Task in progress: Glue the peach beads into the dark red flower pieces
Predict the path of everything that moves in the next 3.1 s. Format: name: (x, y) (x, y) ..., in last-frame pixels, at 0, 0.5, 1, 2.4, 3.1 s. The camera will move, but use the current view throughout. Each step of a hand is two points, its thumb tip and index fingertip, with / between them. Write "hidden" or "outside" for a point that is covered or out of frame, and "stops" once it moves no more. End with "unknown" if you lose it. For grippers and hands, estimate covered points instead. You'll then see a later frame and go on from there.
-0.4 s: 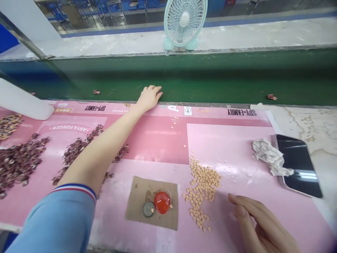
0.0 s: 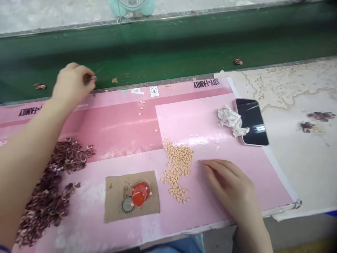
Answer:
dark red flower piece: (88, 78) (47, 88) (51, 112) outside (81, 245)
peach bead: hidden hidden hidden (156, 199) (146, 197)
left hand: (99, 76)/(96, 75) (55, 84)/(44, 76) (65, 109)/(60, 111) (108, 224)/(107, 231) (107, 224)/(112, 211)
right hand: (208, 165)/(200, 164) (196, 165)/(193, 160) (194, 162)/(191, 161) (163, 194)/(160, 202) (152, 194)/(148, 204)

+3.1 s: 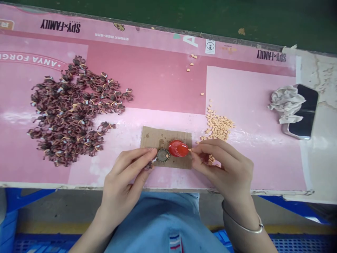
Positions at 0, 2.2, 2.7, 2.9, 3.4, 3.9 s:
dark red flower piece: (150, 164) outside stops
dark red flower piece: hidden hidden outside (96, 17) (150, 160) (158, 165)
peach bead: hidden hidden hidden hidden (210, 150) (190, 149)
left hand: (146, 164)/(159, 151) (110, 4)/outside outside unknown

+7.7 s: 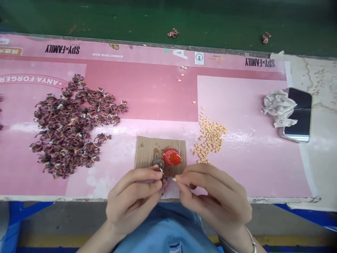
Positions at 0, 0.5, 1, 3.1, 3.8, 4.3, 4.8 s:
dark red flower piece: (162, 181) (162, 180) (131, 65) hidden (275, 48) stops
dark red flower piece: outside outside hidden (137, 170) (149, 171) (156, 186) (161, 179)
peach bead: (174, 179) (167, 176) hidden hidden hidden hidden hidden
peach bead: hidden hidden hidden (184, 158) (189, 169) (165, 187) (168, 182)
left hand: (155, 180)/(159, 190) (157, 183)/(166, 186) (127, 60)/(122, 54) (131, 172)/(123, 170) (151, 175)/(144, 169) (156, 185)/(154, 176) (162, 180)/(158, 174)
right hand: (184, 172)/(180, 182) (179, 185)/(164, 181) (238, 138)/(233, 137) (183, 162)/(186, 173) (182, 172)/(187, 189) (170, 178)/(173, 202) (169, 192)/(162, 206)

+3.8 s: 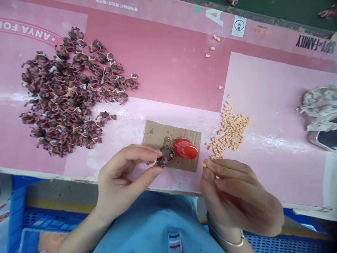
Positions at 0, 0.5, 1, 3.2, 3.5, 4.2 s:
dark red flower piece: hidden hidden hidden hidden (125, 152) (179, 174)
peach bead: (204, 164) (180, 184) (181, 177) hidden hidden hidden
peach bead: hidden hidden hidden hidden (207, 154) (198, 152)
left hand: (161, 167)/(155, 160) (172, 182)/(168, 170) (178, 176)/(170, 167) unknown
right hand: (195, 166)/(202, 187) (186, 174)/(191, 203) (181, 189)/(173, 203) (253, 140)/(256, 146) (210, 156)/(229, 181) (202, 153)/(215, 177)

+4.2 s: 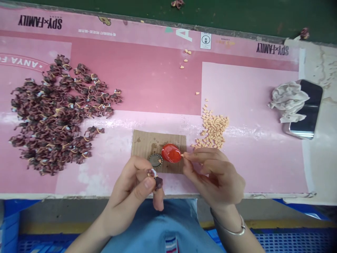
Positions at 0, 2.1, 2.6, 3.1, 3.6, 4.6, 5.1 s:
dark red flower piece: (155, 179) outside stops
dark red flower piece: hidden hidden hidden (58, 152) (118, 178) (152, 191) (139, 193)
left hand: (148, 176)/(152, 181) outside unknown
right hand: (187, 156)/(197, 178) (270, 148)/(265, 150) (230, 141)/(233, 142) (228, 139)/(226, 139) (225, 140)/(228, 138) (167, 184)/(182, 217) (166, 183)/(179, 204)

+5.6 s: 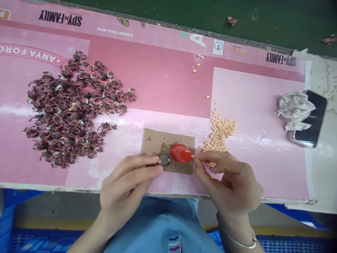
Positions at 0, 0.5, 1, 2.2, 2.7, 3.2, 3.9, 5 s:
dark red flower piece: (160, 164) (164, 172) (166, 171) outside stops
dark red flower piece: hidden hidden hidden outside (86, 26) hidden hidden hidden
peach bead: (193, 156) (190, 172) (168, 173) hidden hidden hidden hidden hidden
peach bead: hidden hidden hidden hidden hidden hidden (220, 163) (193, 167)
left hand: (148, 170)/(161, 172) (159, 176)/(162, 183) (163, 179)/(165, 183) outside outside unknown
right hand: (197, 159)/(208, 176) (197, 169)/(221, 203) (176, 181)/(178, 203) unknown

